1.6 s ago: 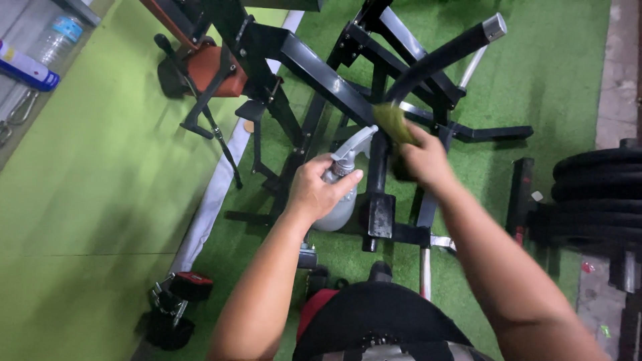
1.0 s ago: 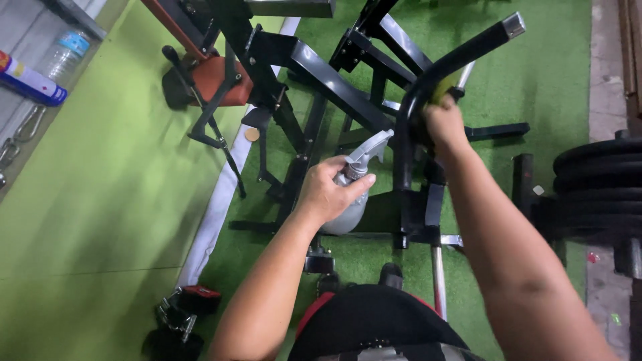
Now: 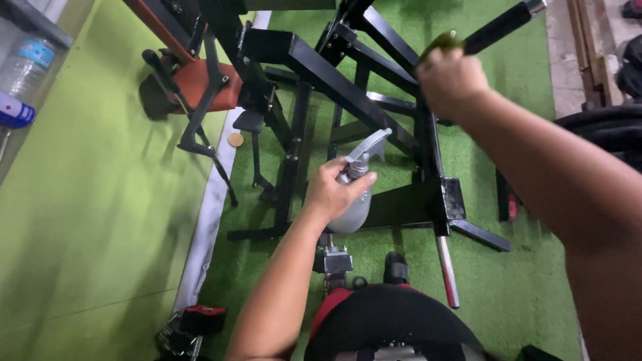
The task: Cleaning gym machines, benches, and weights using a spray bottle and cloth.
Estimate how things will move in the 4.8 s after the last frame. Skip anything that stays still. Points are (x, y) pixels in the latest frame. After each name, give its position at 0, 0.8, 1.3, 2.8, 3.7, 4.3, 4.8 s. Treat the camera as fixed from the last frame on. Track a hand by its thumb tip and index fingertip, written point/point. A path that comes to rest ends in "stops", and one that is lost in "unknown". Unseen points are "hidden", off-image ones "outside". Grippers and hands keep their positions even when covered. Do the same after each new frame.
grey spray bottle: (353, 193) (373, 194) (401, 189) (457, 154) (412, 218) (360, 254) (347, 278)
olive green cloth: (438, 50) (495, 23) (508, 81) (443, 87) (446, 58) (438, 105) (460, 164)
left hand: (373, 177)/(363, 171) (394, 180)/(383, 174) (423, 173)/(408, 166) (481, 133)/(459, 125) (430, 198)/(408, 194) (384, 237)/(367, 225) (374, 274)/(361, 251)
right hand: (429, 88)/(437, 72) (489, 71)/(479, 26) (519, 100)/(523, 69) (437, 86)/(430, 80) (434, 106)/(435, 90) (464, 137)/(432, 115) (483, 190)/(453, 170)

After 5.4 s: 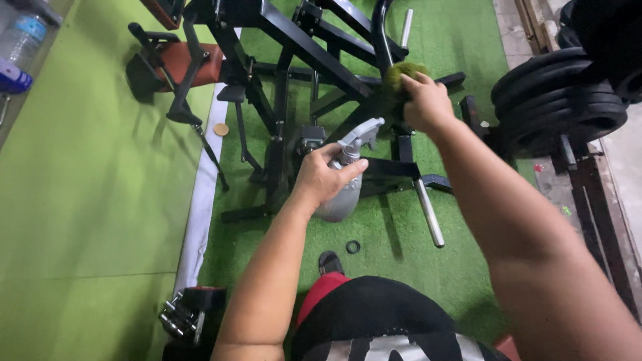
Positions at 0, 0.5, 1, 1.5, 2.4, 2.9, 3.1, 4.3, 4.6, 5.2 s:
grey spray bottle: (343, 178) (333, 185) (295, 135) (288, 112) (288, 111) (290, 120) (290, 121) (290, 130) (287, 136) (289, 157)
olive green cloth: (401, 82) (438, 90) (394, 73) (407, 68) (344, 126) (335, 154) (357, 179) (374, 137) (363, 150) (331, 169)
left hand: (364, 164)/(352, 153) (351, 170)/(340, 162) (314, 121)/(310, 112) (307, 106)/(308, 100) (307, 104)/(310, 100) (307, 116)/(308, 112) (308, 118)/(310, 112) (307, 129)/(308, 126) (303, 135)/(304, 131) (303, 156)/(302, 151)
right hand: (410, 106)/(401, 77) (437, 123)/(434, 87) (382, 112)/(376, 87) (383, 100)/(388, 74) (342, 134)/(345, 126) (333, 172)/(333, 159) (361, 179)/(361, 172) (351, 139)/(363, 135) (344, 151)/(351, 153) (319, 170)/(327, 169)

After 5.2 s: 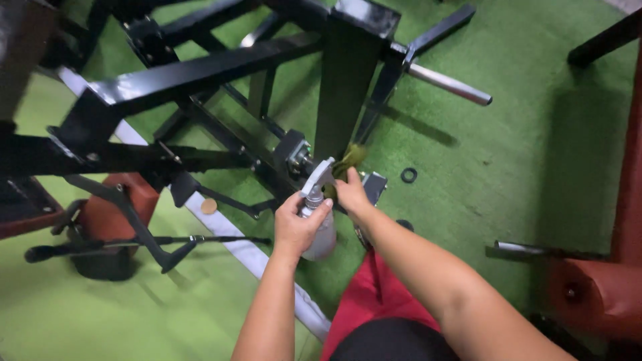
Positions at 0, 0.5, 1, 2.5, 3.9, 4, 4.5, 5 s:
grey spray bottle: (318, 219) (323, 230) (339, 227) (270, 199) (271, 226) (268, 223) (278, 226) (274, 229)
olive green cloth: (347, 163) (340, 187) (343, 197) (327, 99) (296, 186) (302, 190) (332, 199) (323, 203)
left hand: (330, 203)/(320, 197) (325, 215)/(320, 212) (324, 219)/(323, 212) (283, 178)/(280, 179) (280, 209)/(275, 213) (278, 207)/(272, 213) (290, 213)/(282, 219) (284, 214)/(279, 220)
right hand: (339, 177)/(343, 165) (337, 194)/(340, 183) (367, 203)/(345, 214) (338, 135)/(329, 112) (294, 203)/(297, 182) (303, 204)/(309, 182) (325, 208)/(340, 191) (313, 215)/(333, 196)

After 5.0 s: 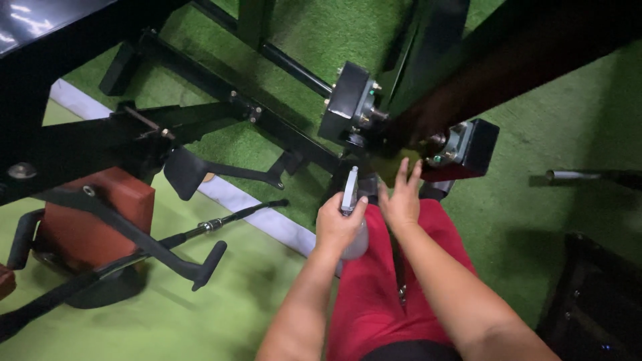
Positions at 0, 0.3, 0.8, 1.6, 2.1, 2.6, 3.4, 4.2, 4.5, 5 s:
grey spray bottle: (352, 221) (345, 222) (340, 223) (395, 227) (430, 230) (462, 248) (493, 189) (485, 228) (460, 271) (437, 287)
olive green cloth: (396, 166) (395, 158) (353, 146) (485, 203) (485, 130) (479, 130) (444, 127) (470, 117) (483, 147) (446, 206)
left hand: (365, 199)/(355, 206) (356, 201)/(346, 208) (349, 198)/(339, 207) (418, 208)/(399, 211) (454, 213)/(434, 216) (479, 224)/(462, 230) (516, 170)/(496, 173) (508, 206)/(487, 209) (479, 247)/(462, 250) (459, 262)/(442, 265)
right hand: (380, 183)/(409, 156) (370, 152)/(391, 141) (350, 148)/(353, 144) (497, 230)/(503, 201) (458, 138)/(469, 112) (460, 157)/(468, 128) (457, 129)/(441, 133) (485, 112)/(468, 118) (488, 173)/(484, 151) (458, 207)/(445, 199)

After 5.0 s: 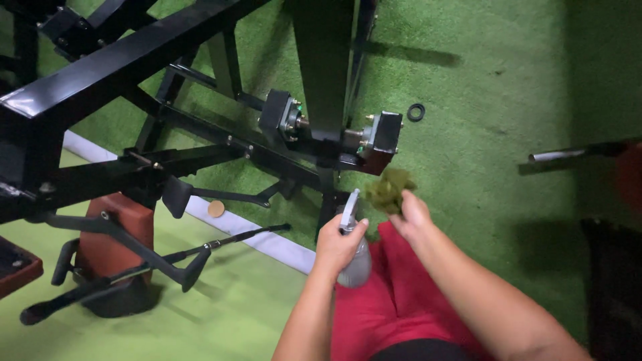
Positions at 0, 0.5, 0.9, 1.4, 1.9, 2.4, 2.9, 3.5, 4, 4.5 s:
grey spray bottle: (352, 247) (306, 242) (302, 233) (285, 238) (269, 234) (258, 244) (253, 236) (249, 199) (242, 187) (246, 196)
olive green cloth: (388, 191) (378, 164) (384, 152) (350, 169) (281, 167) (306, 159) (297, 165) (265, 92) (261, 89) (271, 143)
left hand: (365, 222)/(357, 228) (320, 220)/(314, 225) (320, 217)/(313, 220) (299, 220)/(294, 222) (279, 213)/(275, 218) (263, 220)/(261, 228) (258, 212)/(257, 219) (251, 175)/(252, 184) (238, 161)/(242, 173) (241, 173)/(245, 184)
right hand: (399, 190)/(388, 186) (399, 156)/(380, 144) (398, 154)/(389, 141) (364, 170)/(359, 163) (299, 183)/(286, 168) (304, 184)/(303, 176) (303, 167)/(303, 164) (259, 87)/(267, 75) (257, 84)/(260, 83) (280, 146)/(284, 146)

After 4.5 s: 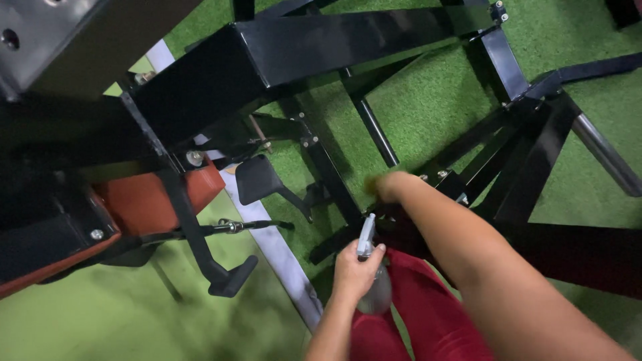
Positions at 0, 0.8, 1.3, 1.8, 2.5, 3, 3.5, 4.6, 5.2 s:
grey spray bottle: (371, 272) (368, 272) (375, 293) (398, 310) (417, 322) (407, 342) outside outside outside
olive green cloth: (374, 185) (386, 184) (407, 181) (637, 242) (556, 235) (477, 230) outside outside outside
left hand: (382, 246)/(372, 254) (380, 248)/(371, 254) (396, 269)/(382, 271) (429, 294)/(410, 286) (454, 316)/(435, 303) (440, 335)/(422, 324) (463, 357)/(440, 340) outside outside
right hand: (384, 197)/(384, 195) (391, 200)/(396, 196) (418, 189)/(417, 184) (614, 310)/(633, 283) (547, 278)/(540, 250) (455, 256)/(465, 238) outside outside outside

